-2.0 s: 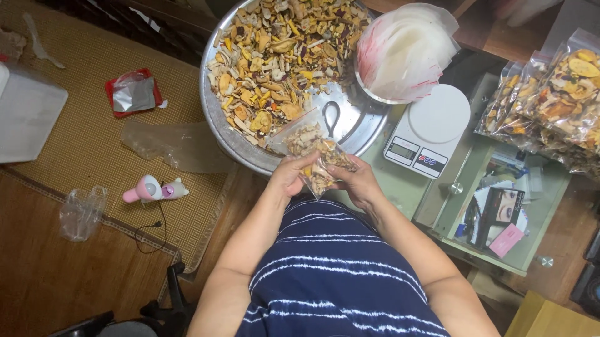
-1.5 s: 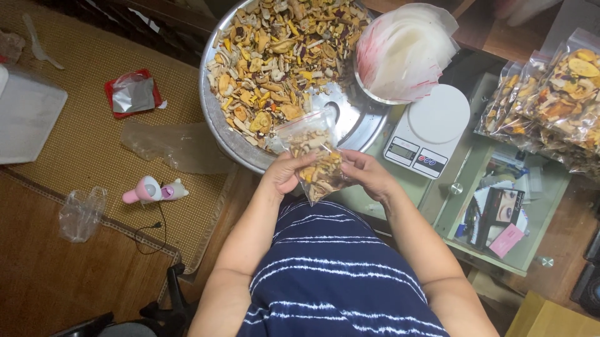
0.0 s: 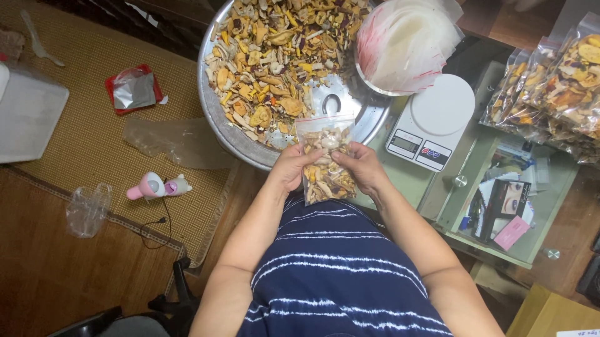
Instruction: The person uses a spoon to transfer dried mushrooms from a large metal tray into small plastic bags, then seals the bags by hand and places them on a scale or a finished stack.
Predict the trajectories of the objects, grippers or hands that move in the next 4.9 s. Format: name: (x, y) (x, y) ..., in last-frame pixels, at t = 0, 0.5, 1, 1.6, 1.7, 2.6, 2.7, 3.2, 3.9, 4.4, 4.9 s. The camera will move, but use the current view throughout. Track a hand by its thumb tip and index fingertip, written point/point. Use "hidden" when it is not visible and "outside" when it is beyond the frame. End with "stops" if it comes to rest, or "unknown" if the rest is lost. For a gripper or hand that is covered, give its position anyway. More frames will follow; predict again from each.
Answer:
filled zip bag of dried mushrooms: (326, 161) (333, 158) (434, 116) (435, 109) (435, 109) (432, 113) (426, 117) (360, 161) (344, 157) outside outside
left hand: (320, 150)/(318, 144) (329, 162)/(322, 145) (309, 139)/(313, 133) (301, 137)/(307, 132) (302, 137)/(308, 133) (310, 141)/(316, 137) (314, 141)/(320, 139) (333, 140)/(347, 148) (329, 140)/(339, 140) (313, 139)/(326, 140) (308, 145)/(319, 146)
right hand: (333, 153)/(340, 150) (343, 162)/(349, 149) (441, 120)/(450, 118) (452, 126)/(474, 122) (453, 130)/(472, 128) (432, 131)/(443, 131) (429, 136)/(438, 134) (380, 177)/(381, 161) (370, 175)/(370, 162) outside outside

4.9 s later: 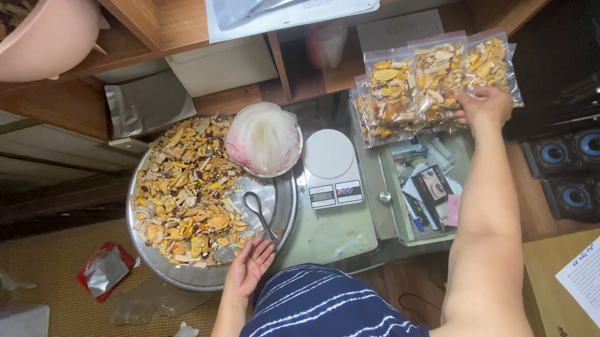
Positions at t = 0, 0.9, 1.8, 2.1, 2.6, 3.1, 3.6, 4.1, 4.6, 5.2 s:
filled zip bag of dried mushrooms: (439, 75) (438, 93) stops
clear plastic zip bag: hidden hidden hidden (254, 143) (225, 237) (224, 285) (201, 273) (209, 266) (197, 275) (205, 257)
left hand: (248, 244)/(259, 238) (251, 252)/(262, 247) (220, 282)/(228, 273) (197, 282)/(204, 273) (162, 264)/(179, 247) (195, 274)/(198, 270) (202, 272)/(202, 272) (214, 269)/(215, 266) (212, 274)/(211, 273) (194, 286)/(182, 265)
right hand: (463, 92)/(474, 94) (467, 90)/(488, 80) (245, 123)/(226, 108) (248, 113)/(248, 111) (232, 203)/(233, 200) (218, 256)/(216, 251) (205, 276)/(203, 263) (214, 293)/(211, 265) (210, 293)/(202, 272) (231, 264)/(225, 254)

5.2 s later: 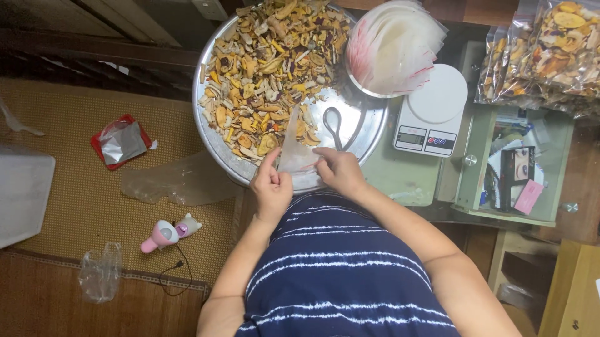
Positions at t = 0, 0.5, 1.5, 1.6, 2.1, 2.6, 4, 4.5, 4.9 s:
clear plastic zip bag: (298, 148) (283, 166) (271, 181) (272, 181) (277, 178) (274, 177) (280, 162) (293, 161) (271, 169)
metal spoon: (335, 130) (335, 130) (335, 130) (335, 130) (334, 133) (331, 122) (320, 122) (299, 147) (313, 131)
left hand: (282, 174)/(281, 148) (270, 166)/(280, 148) (261, 177)/(266, 157) (262, 176)/(267, 157) (265, 173)/(269, 147) (259, 167)/(263, 148) (268, 153)/(268, 135) (282, 152)/(282, 133) (254, 161)/(254, 139)
right hand: (320, 164)/(313, 153) (357, 156)/(353, 149) (363, 150)/(361, 144) (357, 161)/(357, 153) (346, 148)/(350, 141) (346, 132)/(347, 127) (345, 119)/(340, 118) (325, 153)/(318, 147) (348, 134)/(339, 129)

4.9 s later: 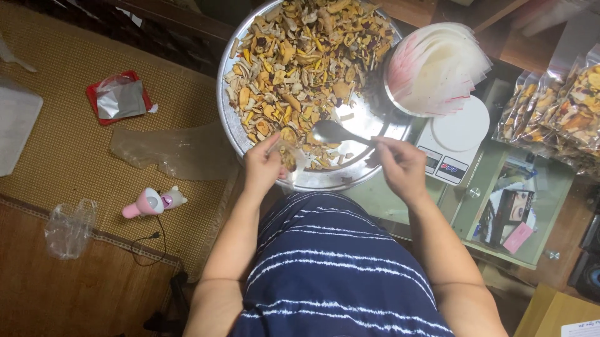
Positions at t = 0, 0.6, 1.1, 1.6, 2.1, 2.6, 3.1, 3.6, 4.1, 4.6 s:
clear plastic zip bag: (290, 164) (277, 169) (294, 161) (298, 161) (295, 165) (292, 168) (292, 169) (292, 166) (287, 172) (297, 172)
metal spoon: (345, 136) (337, 138) (342, 135) (316, 142) outside outside (342, 23) (348, 51) (371, 64) (400, 132)
left hand: (274, 152)/(278, 129) (260, 159)/(267, 137) (283, 147)/(285, 128) (288, 149)/(290, 129) (286, 158)/(286, 134) (284, 157)/(286, 138) (284, 158)/(286, 139) (283, 159)/(286, 139) (275, 162)/(279, 140) (286, 162)/(289, 143)
right hand: (378, 146)/(370, 140) (351, 141)/(347, 138) (365, 137)/(361, 134) (346, 157)/(333, 147) outside outside/(349, 0) (348, 28)/(353, 30) (348, 56)/(349, 51) (388, 88)/(384, 71) (405, 145)/(405, 139)

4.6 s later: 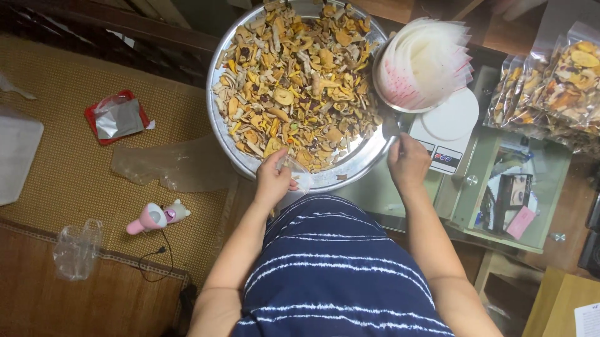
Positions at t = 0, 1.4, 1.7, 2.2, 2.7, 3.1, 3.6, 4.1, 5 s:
clear plastic zip bag: (295, 176) (305, 174) (274, 174) (284, 173) (295, 167) (301, 168) (296, 164) (292, 163) (300, 170)
metal spoon: (394, 129) (312, 159) (376, 142) (344, 143) (356, 139) (313, 153) outside (346, 54) (386, 149)
left hand: (284, 167)/(285, 148) (295, 160)/(292, 139) (260, 164)/(258, 142) (273, 166)/(271, 143) (284, 155)/(281, 137) (288, 153)/(285, 135) (284, 157)/(285, 136) (279, 157)/(278, 137) (287, 163)/(290, 144)
right hand: (399, 141)/(399, 136) (335, 175)/(327, 166) (391, 152)/(388, 146) (357, 145)/(354, 141) (373, 141)/(369, 135) (340, 169)/(331, 161) (368, 20)/(368, 4) (346, 65)/(342, 60) (399, 153)/(397, 150)

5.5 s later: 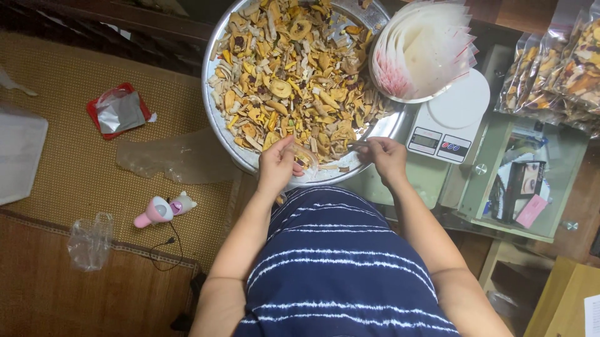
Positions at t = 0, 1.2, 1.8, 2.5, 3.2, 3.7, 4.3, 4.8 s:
clear plastic zip bag: (301, 164) (273, 167) (274, 167) (267, 163) (270, 163) (271, 166) (278, 174) (290, 168)
metal spoon: (354, 144) (390, 140) (364, 130) (364, 130) (364, 130) (358, 128) (357, 139) (342, 141)
metal bowl of empty zip bags: (422, 54) (422, 54) (414, 52) (420, 14) (391, 24) (395, 28) stops
left hand: (288, 150)/(290, 133) (254, 147)/(258, 133) (253, 151)/(258, 137) (243, 147)/(249, 134) (249, 148)/(254, 134) (251, 154)/(253, 137) (258, 162)/(263, 143) (272, 153)/(276, 136)
right hand: (370, 142)/(365, 139) (405, 143)/(402, 140) (408, 92)/(421, 94) (426, 58)/(430, 65) (403, 68)/(403, 68) (373, 132)/(383, 123) (373, 147)/(375, 146) (351, 137)/(348, 137)

